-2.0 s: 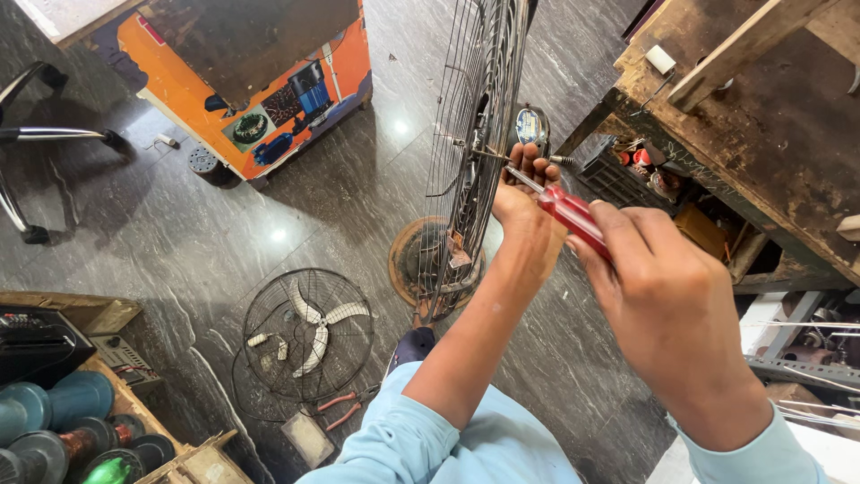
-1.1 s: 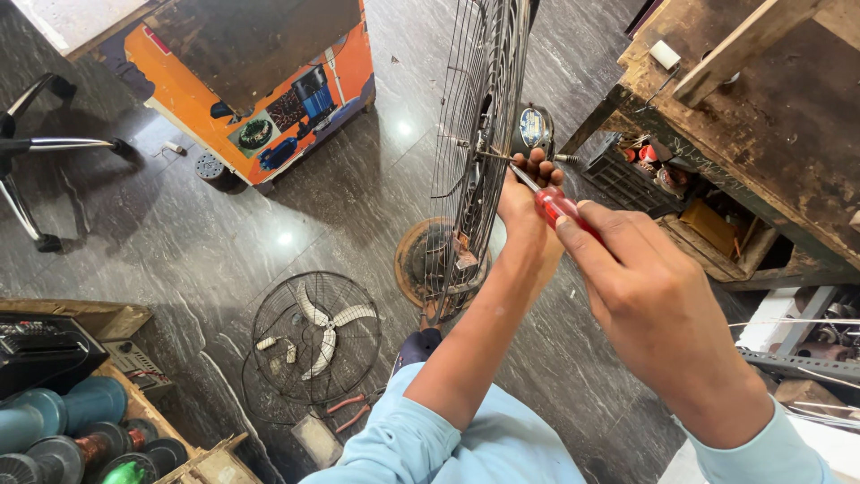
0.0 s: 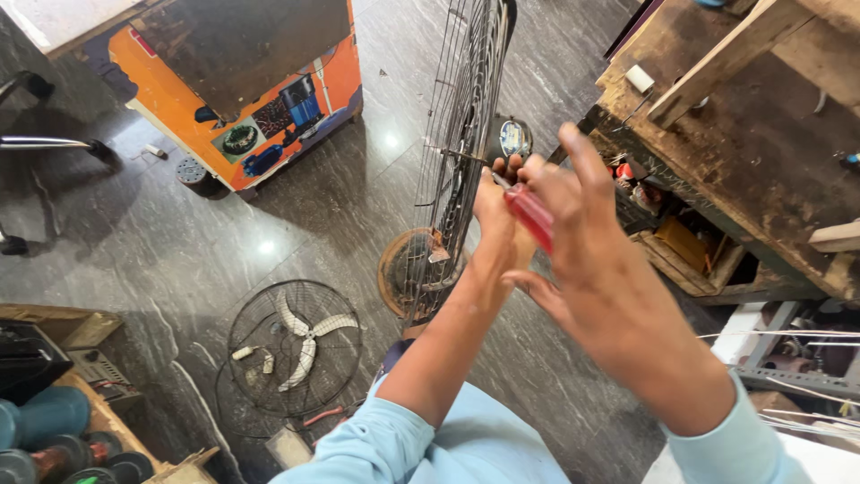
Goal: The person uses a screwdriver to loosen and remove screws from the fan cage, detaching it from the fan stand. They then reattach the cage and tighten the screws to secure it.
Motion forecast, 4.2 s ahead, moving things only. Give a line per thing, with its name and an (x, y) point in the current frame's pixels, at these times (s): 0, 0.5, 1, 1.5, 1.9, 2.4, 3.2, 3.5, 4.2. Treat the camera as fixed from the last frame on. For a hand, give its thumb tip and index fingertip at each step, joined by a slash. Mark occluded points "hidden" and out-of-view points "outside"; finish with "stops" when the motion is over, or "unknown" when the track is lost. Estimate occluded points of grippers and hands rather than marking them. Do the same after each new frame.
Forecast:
black wire rear fan cage: (461, 155) (461, 155) (461, 155) (461, 155) (461, 155) (461, 155) (457, 137) (463, 136) (456, 138)
right hand: (533, 236)/(542, 187) (541, 240)/(534, 192) (538, 255)/(535, 211) (518, 255)/(524, 218) (541, 261)/(521, 216) (544, 256)/(539, 228) (548, 297)/(521, 224) (550, 276)/(531, 219) (524, 275)/(502, 196)

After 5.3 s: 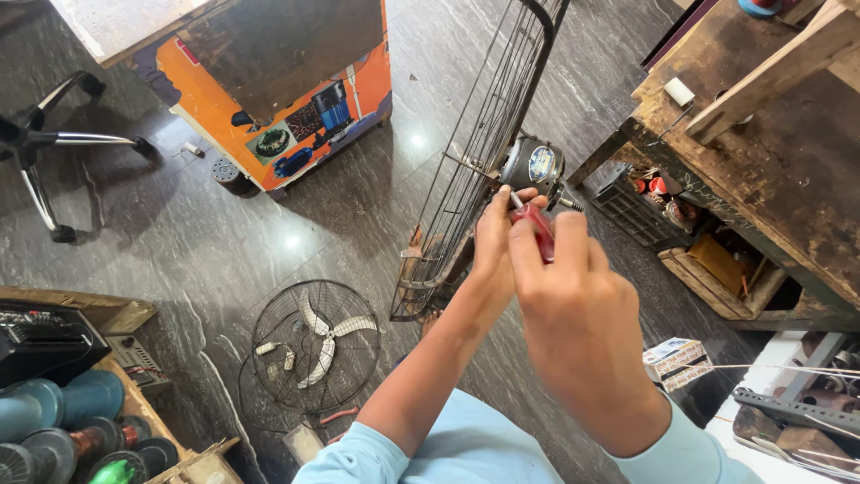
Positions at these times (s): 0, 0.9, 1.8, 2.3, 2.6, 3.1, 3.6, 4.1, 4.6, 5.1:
red-handled screwdriver: (535, 223) (490, 220) (512, 85) (485, 82) (500, 99) (510, 102) (498, 93) (490, 85) (501, 87) (513, 100)
black wire rear fan cage: (481, 155) (478, 131) (587, 97) (587, 99) (587, 111) (592, 110) (595, 106) (593, 101) (600, 107) (602, 112)
pedestal fan stand with black motor: (533, 168) (535, 167) (560, 187) (555, 199) (563, 196) (563, 199) (566, 198) (566, 193) (567, 193) (564, 200)
left hand: (502, 189)/(529, 193) (495, 177)/(499, 188) (521, 168)/(521, 162) (533, 175)/(528, 177) (534, 175)/(531, 175) (534, 175)/(529, 173) (538, 169)/(543, 158) (539, 164)/(536, 158) (544, 156)/(540, 154) (544, 157)/(541, 155)
right hand: (535, 268)/(526, 217) (488, 243)/(470, 204) (466, 65)/(488, 54) (437, 28)/(438, 36) (444, 43)/(430, 48) outside/(469, 11) (441, 24)/(449, 44) (425, 28)/(429, 43) (448, 26)/(453, 33) (469, 7)/(477, 20)

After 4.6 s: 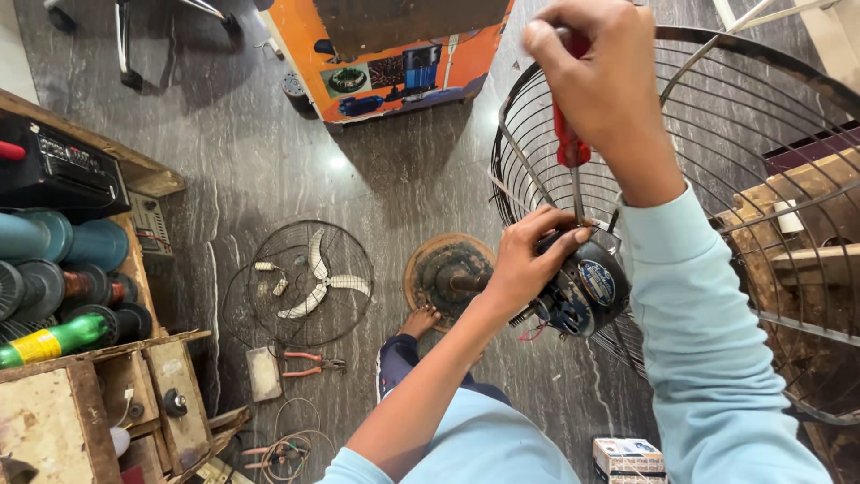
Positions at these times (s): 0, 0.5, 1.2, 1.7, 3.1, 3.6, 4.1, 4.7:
red-handled screwdriver: (570, 137) (578, 152) (576, 129) (570, 124) (562, 138) (580, 157) (558, 138) (569, 131)
left hand: (582, 230)/(580, 223) (582, 231)/(579, 224) (580, 225)/(583, 222) (579, 225)/(577, 218) (576, 215)/(564, 220) (581, 217)/(570, 225) (573, 210)/(565, 218) (583, 212)/(565, 219)
right hand: (540, 32)/(543, 43) (580, 16)/(582, 36) (561, 7)/(545, 34) outside/(546, 34) (534, 24)/(521, 42) (593, 35)/(588, 38) (531, 20)/(524, 39) (553, 20)/(536, 42)

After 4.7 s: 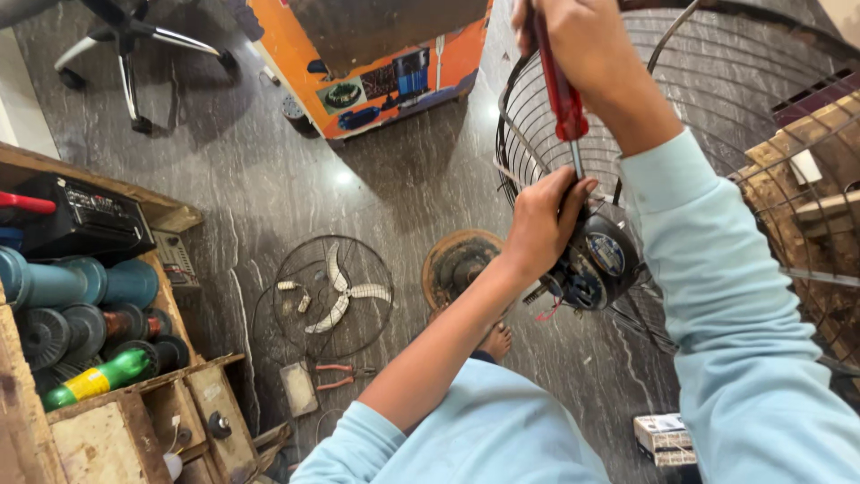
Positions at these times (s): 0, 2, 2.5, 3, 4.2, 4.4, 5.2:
red-handled screwdriver: (566, 105) hidden (564, 90) (573, 123) (564, 121) (563, 117) (560, 99)
pedestal fan stand with black motor: (595, 262) (583, 271) (579, 266) (578, 263) (581, 265) (574, 266) (574, 259)
right hand: outside/(524, 19) outside/(574, 3) outside/(546, 2) (559, 10)/(563, 20) outside/(537, 24) outside/(529, 11) outside/(535, 0)

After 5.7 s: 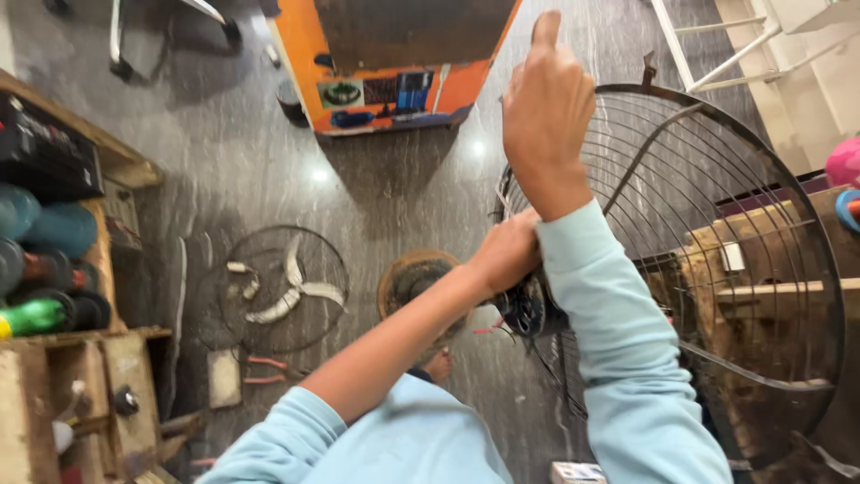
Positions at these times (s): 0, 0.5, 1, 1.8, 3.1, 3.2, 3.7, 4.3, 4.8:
red-handled screwdriver: (572, 179) (619, 226) (574, 233) (555, 236) (501, 275) (502, 272) (498, 282) (487, 275) (495, 275)
black wire rear fan cage: (665, 255) (643, 228) (606, 163) (572, 131) (433, 283) (430, 291) (448, 249) (433, 255) (447, 254)
pedestal fan stand with black motor: (533, 298) (539, 276) (535, 277) (516, 240) (489, 272) (489, 272) (496, 276) (485, 269) (489, 249)
left hand: (553, 231)/(551, 215) (531, 223)/(536, 221) (421, 132)/(399, 104) (384, 76)/(389, 85) (375, 287)/(369, 273) (384, 291)/(389, 278) (386, 290)/(412, 269) (361, 294)/(390, 268) (370, 296)/(400, 280)
right hand: (536, 41)/(560, 6) (559, 126)/(561, 115) (513, 230)/(511, 212) (530, 261)/(542, 190) (491, 242)/(520, 247) (491, 249)/(514, 251) (505, 248)/(548, 256) (511, 250)/(534, 268) (513, 251)/(527, 257)

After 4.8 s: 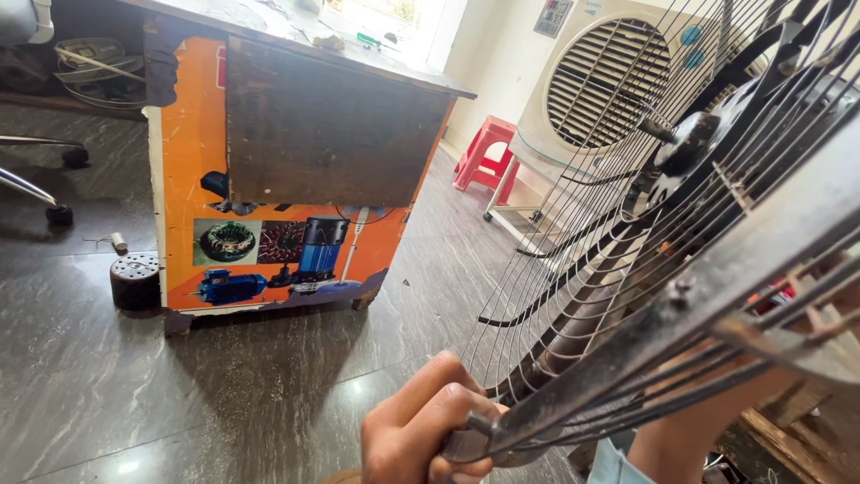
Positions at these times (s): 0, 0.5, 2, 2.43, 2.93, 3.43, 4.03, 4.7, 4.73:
red-handled screwdriver: (678, 345) (692, 342) (683, 352) (688, 338) (633, 376) (470, 483) hidden hidden hidden
black wire rear fan cage: (679, 202) (668, 198) (604, 150) (591, 143) (565, 194) (655, 242) (661, 154) (548, 118) (525, 117)
pedestal fan stand with black motor: (766, 161) (766, 179) (802, 174) (796, 164) (785, 197) (639, 239) (602, 120) (503, 196) (495, 211)
left hand: (463, 433)/(489, 412) (466, 418)/(487, 395) (622, 240)/(722, 195) (680, 240)/(707, 193) (691, 246)/(669, 148) (621, 244)/(587, 223) (588, 251)/(628, 227) (551, 312)/(535, 288) (546, 321)/(524, 299)
right hand: (703, 268)/(732, 273) (670, 288)/(691, 286) (705, 271)/(785, 244) (714, 255)/(796, 218) (665, 310)/(689, 297) (473, 426)/(477, 422) (478, 479)/(460, 461) outside outside

